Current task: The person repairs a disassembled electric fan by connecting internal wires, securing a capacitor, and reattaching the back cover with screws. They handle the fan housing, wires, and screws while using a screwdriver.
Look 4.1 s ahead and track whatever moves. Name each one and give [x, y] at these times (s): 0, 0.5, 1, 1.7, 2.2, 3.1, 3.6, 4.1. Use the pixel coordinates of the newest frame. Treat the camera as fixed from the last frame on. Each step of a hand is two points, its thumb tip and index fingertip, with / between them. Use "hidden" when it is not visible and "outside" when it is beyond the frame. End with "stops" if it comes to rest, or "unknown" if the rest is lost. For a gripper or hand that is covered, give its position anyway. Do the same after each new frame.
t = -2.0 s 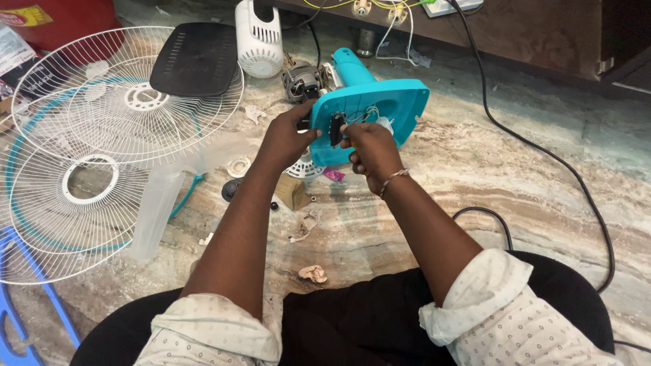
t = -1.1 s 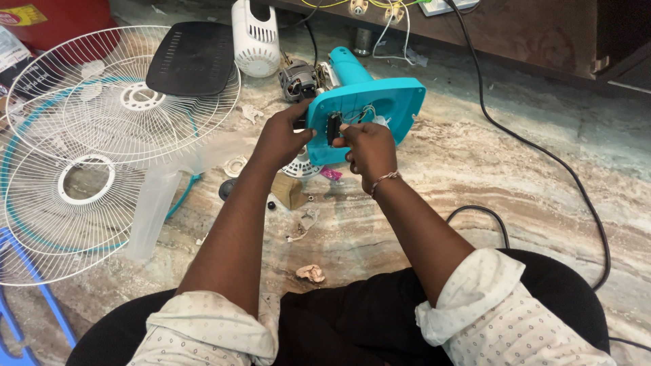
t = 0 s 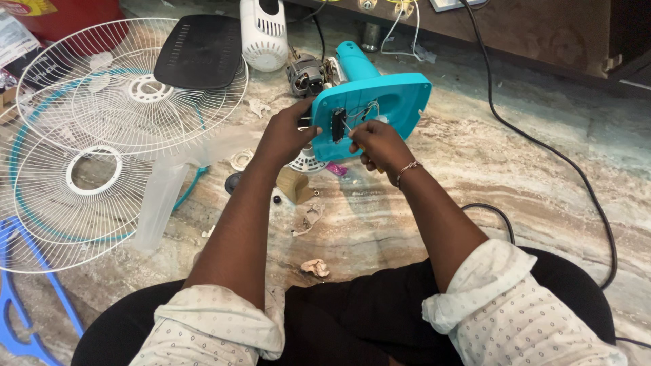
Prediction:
yellow-handled screwdriver: [349, 129] [356, 171] [346, 172] [362, 186] stops
left hand: [319, 133]/[317, 99] [305, 145]/[304, 130] [295, 181]/[296, 176] [248, 190]/[243, 195] [235, 202]/[233, 203] [241, 204]/[238, 198] [280, 168]/[269, 178] [313, 146]/[309, 158]
right hand: [352, 134]/[354, 139] [361, 176]/[359, 167] [349, 173]/[350, 166] [319, 204]/[315, 204] [322, 196]/[318, 194] [323, 194]/[320, 192] [316, 183]/[314, 178] [315, 159]/[316, 147]

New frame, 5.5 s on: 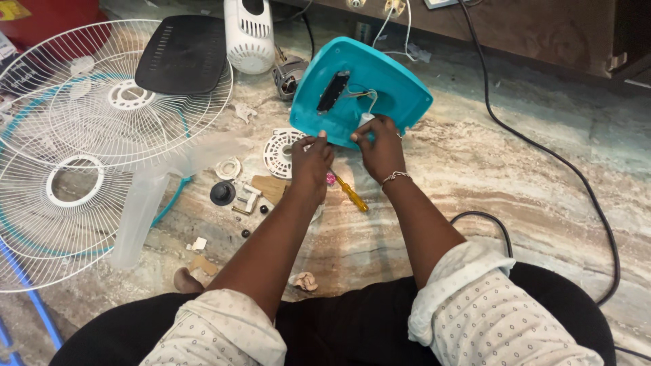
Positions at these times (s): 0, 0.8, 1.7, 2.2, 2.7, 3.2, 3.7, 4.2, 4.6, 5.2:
teal plastic fan base: [359, 94] [320, 83] [331, 84] [346, 82] [347, 87] [349, 84] [361, 85] [354, 78] [365, 80] [373, 80]
white cylindrical capacitor: [366, 121] [328, 112] [367, 121] [349, 128] [349, 129] [348, 124] [353, 114] [364, 114] [359, 118] [363, 112]
left hand: [322, 132]/[315, 137] [255, 96]/[277, 89] [283, 99]/[261, 97] [341, 96]/[306, 72] [342, 95]/[329, 108] [303, 104]/[290, 108] [361, 118]/[306, 97] [325, 99]/[290, 92] [298, 95]/[294, 105] [332, 122]/[320, 121]
right hand: [355, 137]/[361, 135] [321, 134]/[326, 113] [383, 94]/[383, 91] [354, 118]/[355, 107] [358, 118]/[354, 106] [359, 112]/[356, 102] [360, 105]/[362, 97] [379, 90]/[383, 90] [373, 92]/[379, 92] [378, 89]/[381, 92]

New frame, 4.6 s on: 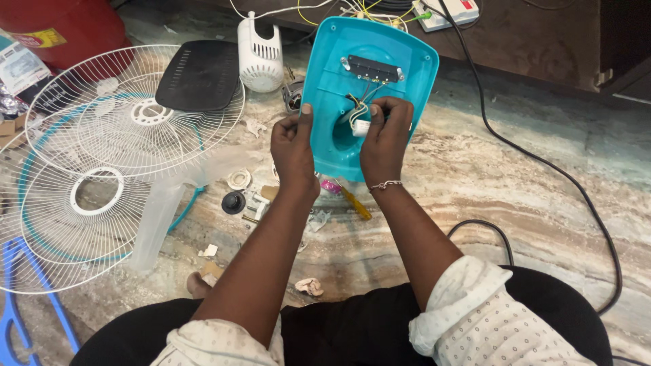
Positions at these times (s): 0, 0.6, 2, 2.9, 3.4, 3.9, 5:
teal plastic fan base: [366, 96] [373, 95] [380, 98] [357, 100] [356, 100] [351, 98] [340, 82]
white cylindrical capacitor: [361, 128] [365, 124] [361, 117] [338, 112] [338, 111] [334, 111] [351, 119]
left hand: [306, 108]/[302, 117] [336, 133]/[325, 133] [366, 123]/[353, 133] [339, 116]/[329, 121] [339, 113]/[328, 121] [335, 114]/[324, 122] [282, 99]/[258, 102]
right hand: [373, 105]/[379, 106] [378, 104]/[381, 107] [369, 109]/[377, 109] [363, 114]/[362, 116] [356, 121]/[357, 123] [347, 126]/[352, 126] [361, 108]/[365, 99]

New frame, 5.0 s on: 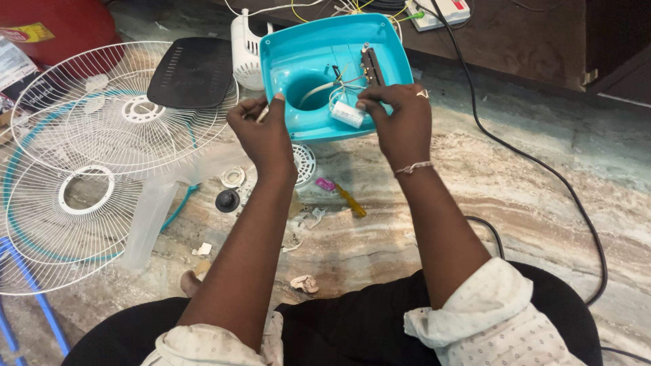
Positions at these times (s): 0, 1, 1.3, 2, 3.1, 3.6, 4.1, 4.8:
teal plastic fan base: [337, 77] [338, 85] [343, 91] [352, 98] [355, 108] [353, 109] [355, 111] [350, 116]
white cylindrical capacitor: [347, 115] [343, 122] [345, 130] [345, 137] [358, 96] [360, 89] [358, 102] [350, 108]
left hand: [278, 95]/[253, 97] [322, 122]/[305, 110] [323, 123]/[309, 110] [328, 126]/[315, 116] [324, 124]/[319, 114] [322, 125]/[318, 116] [322, 125]/[318, 116] [342, 131]/[314, 115]
right hand: [358, 104]/[362, 95] [354, 116]/[356, 110] [361, 126]/[361, 119] [361, 152]/[360, 142] [352, 115]/[350, 113] [360, 103]/[356, 106] [355, 120]/[358, 121] [348, 123]/[353, 127]

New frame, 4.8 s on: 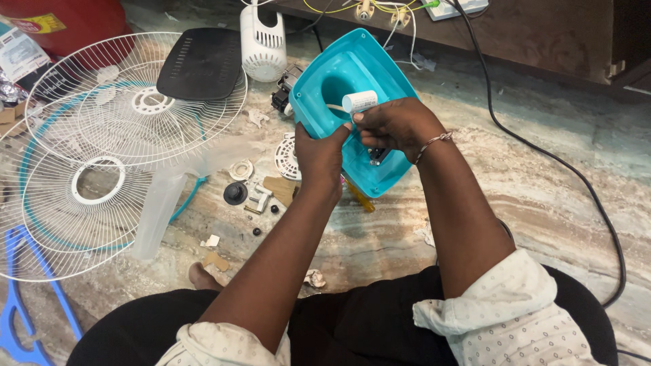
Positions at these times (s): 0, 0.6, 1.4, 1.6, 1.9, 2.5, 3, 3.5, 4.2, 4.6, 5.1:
teal plastic fan base: [358, 110] [360, 108] [352, 106] [352, 104] [346, 101] [325, 94] [322, 99] [313, 100] [310, 100] [306, 103] [307, 107]
yellow-handled screwdriver: [361, 199] [361, 199] [361, 199] [361, 199] [361, 199] [361, 199] [355, 192] [351, 187] [354, 180] [334, 82] [312, 90]
white cylindrical capacitor: [359, 102] [359, 100] [337, 97] [338, 95] [331, 91] [306, 82] [305, 87] [293, 88] [291, 90] [290, 90] [295, 94]
left hand: [350, 125]/[321, 109] [353, 122]/[325, 106] [344, 116]/[316, 99] [344, 116]/[314, 101] [337, 111]/[310, 97] [309, 104]/[298, 93] [306, 109]/[292, 97] [295, 111]/[285, 97] [292, 113]/[280, 93] [291, 115]/[280, 97] [294, 118]/[282, 99]
right hand: [357, 117]/[361, 121] [357, 117]/[359, 121] [346, 115]/[348, 115] [344, 114]/[346, 114] [339, 112]/[342, 111] [325, 104]/[327, 105] [344, 193]/[348, 205] [361, 207]/[367, 190] [346, 171]/[357, 166] [338, 66]/[344, 67] [308, 76]/[323, 76]

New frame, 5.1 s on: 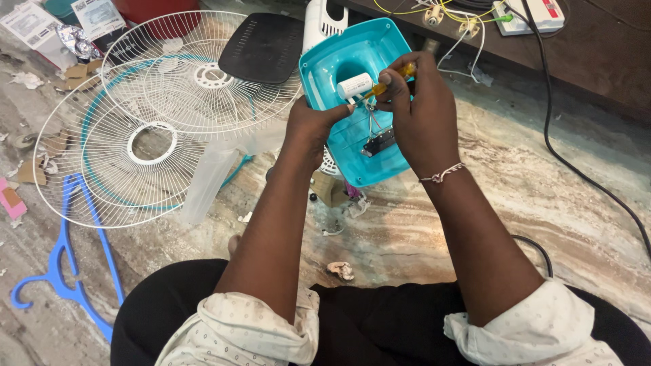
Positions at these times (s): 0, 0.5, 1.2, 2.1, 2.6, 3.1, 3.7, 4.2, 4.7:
yellow-handled screwdriver: [387, 83] [379, 86] [376, 87] [371, 92] [376, 89] [373, 96] [374, 90] [374, 89] [372, 95]
right hand: [383, 69]/[395, 71] [375, 71]/[390, 72] [360, 97]/[364, 67] [352, 100]/[356, 71] [366, 88]/[367, 60] [361, 94]/[358, 70] [355, 100]/[362, 79] [358, 98]/[366, 73] [353, 102]/[363, 85]

